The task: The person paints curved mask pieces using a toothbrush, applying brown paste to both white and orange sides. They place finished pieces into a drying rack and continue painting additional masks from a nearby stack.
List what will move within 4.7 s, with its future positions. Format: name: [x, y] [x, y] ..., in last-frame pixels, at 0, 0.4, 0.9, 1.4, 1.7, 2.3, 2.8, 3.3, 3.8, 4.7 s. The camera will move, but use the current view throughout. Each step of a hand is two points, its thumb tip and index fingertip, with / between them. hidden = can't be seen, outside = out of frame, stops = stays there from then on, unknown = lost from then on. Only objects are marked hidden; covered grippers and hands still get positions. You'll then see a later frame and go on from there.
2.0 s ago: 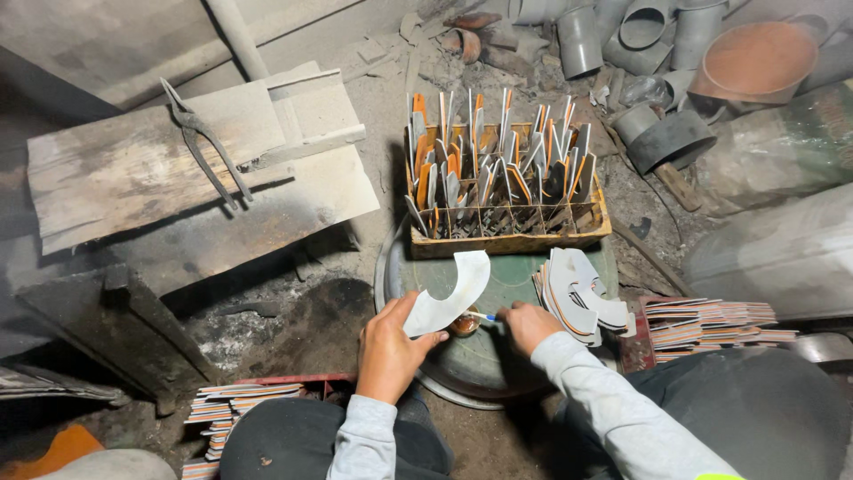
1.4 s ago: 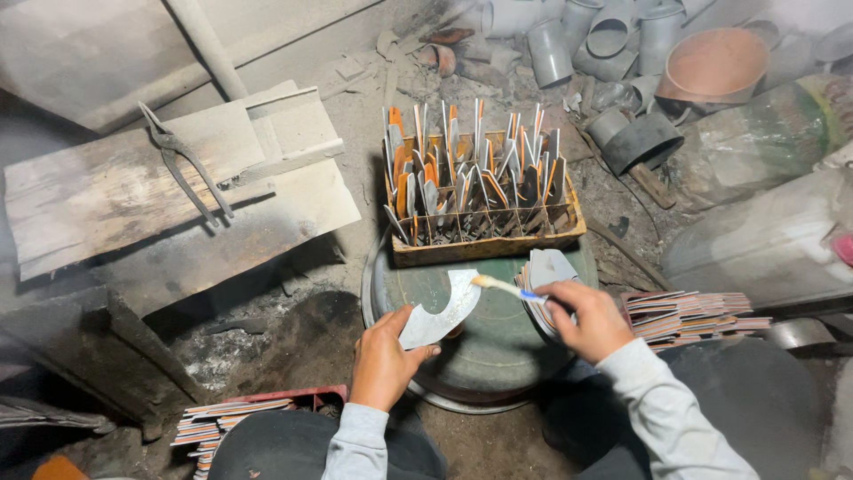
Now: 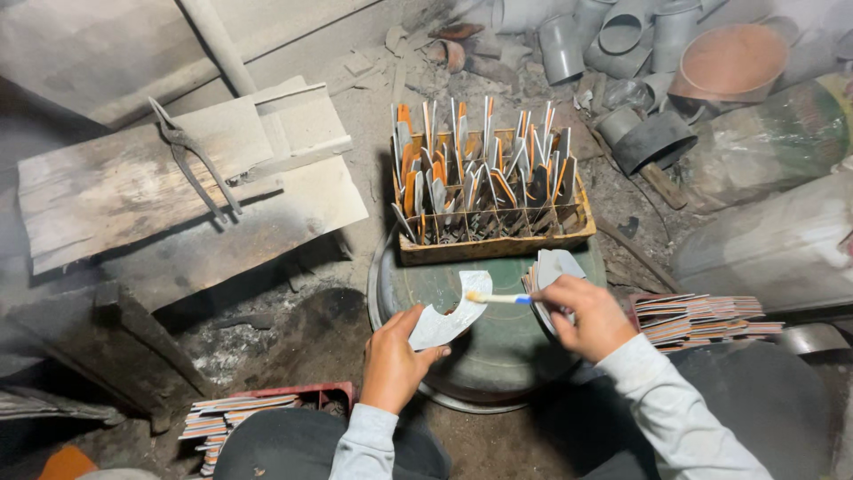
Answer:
blue and white toothbrush: [510, 299] [509, 280] [524, 274] [532, 306] [482, 335] [482, 322] [501, 332] [549, 281] [515, 328] [555, 287]
white curved mask piece: [457, 319] [463, 322] [461, 318] [461, 322] [471, 319] [471, 317] [464, 315] [470, 324] [463, 321] [405, 232]
left hand: [445, 353]/[420, 309] [444, 352]/[423, 308] [449, 355]/[421, 308] [450, 358]/[422, 314] [453, 360]/[429, 314] [456, 356]/[431, 314] [453, 353]/[424, 311] [456, 358]/[428, 313] [460, 352]/[434, 312] [380, 212]/[381, 210]
right hand: [550, 322]/[531, 306] [552, 293]/[534, 280] [566, 300]/[550, 286] [570, 320]/[554, 305] [532, 348]/[510, 330] [525, 341]/[510, 322] [544, 350]/[532, 334] [583, 297]/[570, 282] [558, 341]/[546, 327] [586, 302]/[576, 290]

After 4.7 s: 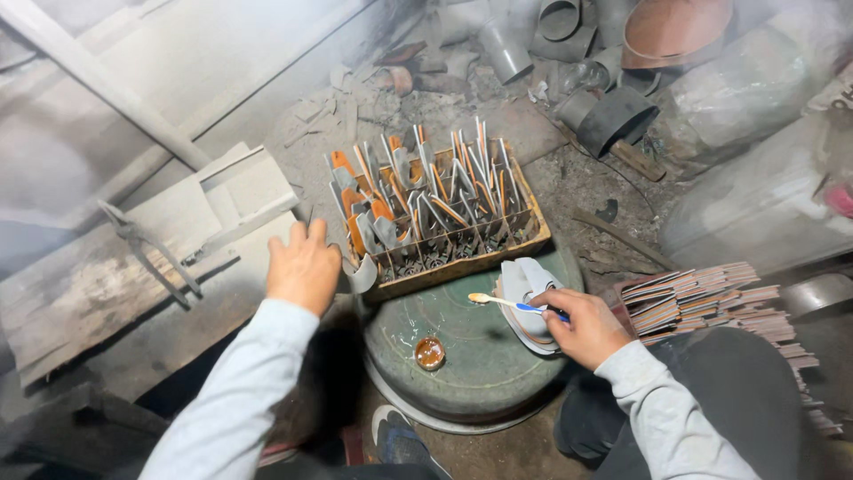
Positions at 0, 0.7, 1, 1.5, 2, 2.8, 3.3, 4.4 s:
blue and white toothbrush: [513, 304] [528, 294] [530, 295] [556, 255] [657, 234] [584, 246] [388, 348] [446, 354]
white curved mask piece: [521, 293] [521, 293] [521, 293] [521, 293] [509, 296] [508, 286] [202, 415] [324, 358]
left hand: [327, 264]/[331, 259] [374, 228]/[372, 216] [372, 237]/[370, 234] [447, 271]/[435, 256] [518, 319]/[497, 313] [507, 309]/[490, 307] [235, 414]/[230, 405] [332, 368]/[339, 357]
right hand: [546, 314]/[534, 303] [565, 307]/[555, 296] [564, 306]/[554, 295] [588, 279]/[577, 265] [666, 261]/[651, 252] [606, 282]/[606, 269] [402, 356]/[396, 338] [483, 377]/[463, 353]

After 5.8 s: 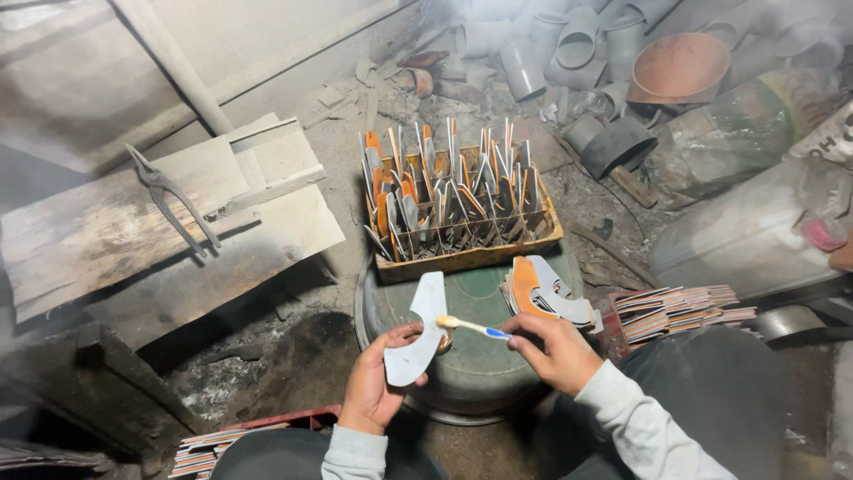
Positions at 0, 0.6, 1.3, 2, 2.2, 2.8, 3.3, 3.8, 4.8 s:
blue and white toothbrush: [482, 329] [487, 348] [510, 308] [501, 348] [517, 311] [524, 310] [501, 355] [519, 310] [501, 336]
white curved mask piece: [422, 336] [445, 351] [456, 357] [444, 344] [451, 353] [453, 357] [450, 352] [462, 362] [464, 368]
left hand: [397, 339]/[420, 327] [413, 353]/[438, 345] [422, 361]/[446, 353] [408, 348]/[438, 343] [410, 355]/[441, 348] [413, 358]/[442, 351] [408, 352]/[440, 350] [423, 366]/[450, 361] [427, 365]/[452, 360]
right hand: [513, 340]/[508, 329] [525, 350]/[519, 338] [537, 329]/[532, 323] [536, 352]/[529, 342] [552, 328]/[545, 319] [556, 328]/[552, 318] [543, 364]/[530, 348] [550, 332]/[543, 320] [549, 354]/[538, 338]

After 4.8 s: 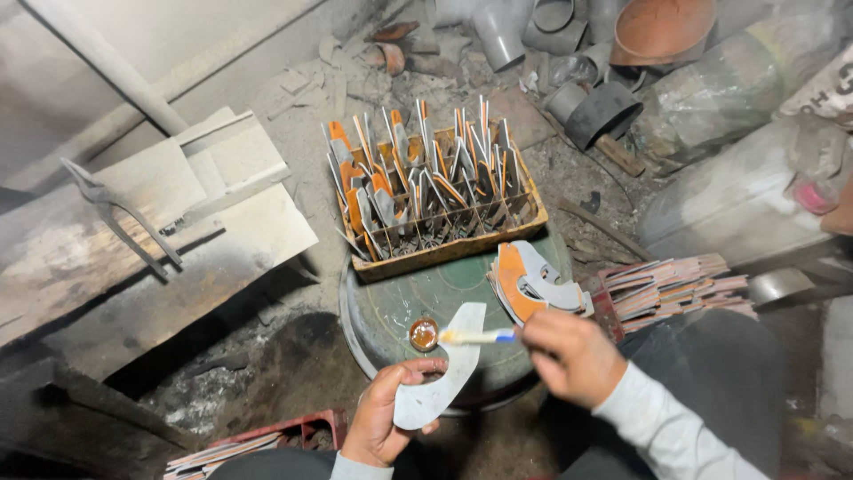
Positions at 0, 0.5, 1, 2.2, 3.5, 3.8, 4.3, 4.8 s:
blue and white toothbrush: [489, 336] [493, 334] [524, 310] [500, 363] [455, 328] [446, 328] [468, 325] [469, 312]
white curved mask piece: [452, 371] [455, 371] [463, 375] [394, 349] [318, 323] [323, 321] [340, 320] [416, 339]
left hand: [412, 371]/[439, 362] [416, 374]/[443, 369] [421, 385]/[448, 373] [415, 378]/[423, 334] [313, 351]/[320, 315] [328, 352]/[332, 319] [342, 348]/[350, 320] [401, 359]/[427, 336]
right hand: [541, 353]/[529, 337] [542, 352]/[525, 334] [556, 322]/[553, 311] [497, 392]/[473, 385] [486, 343]/[480, 328] [473, 339]/[465, 329] [494, 321]/[497, 326] [495, 329]/[490, 318]

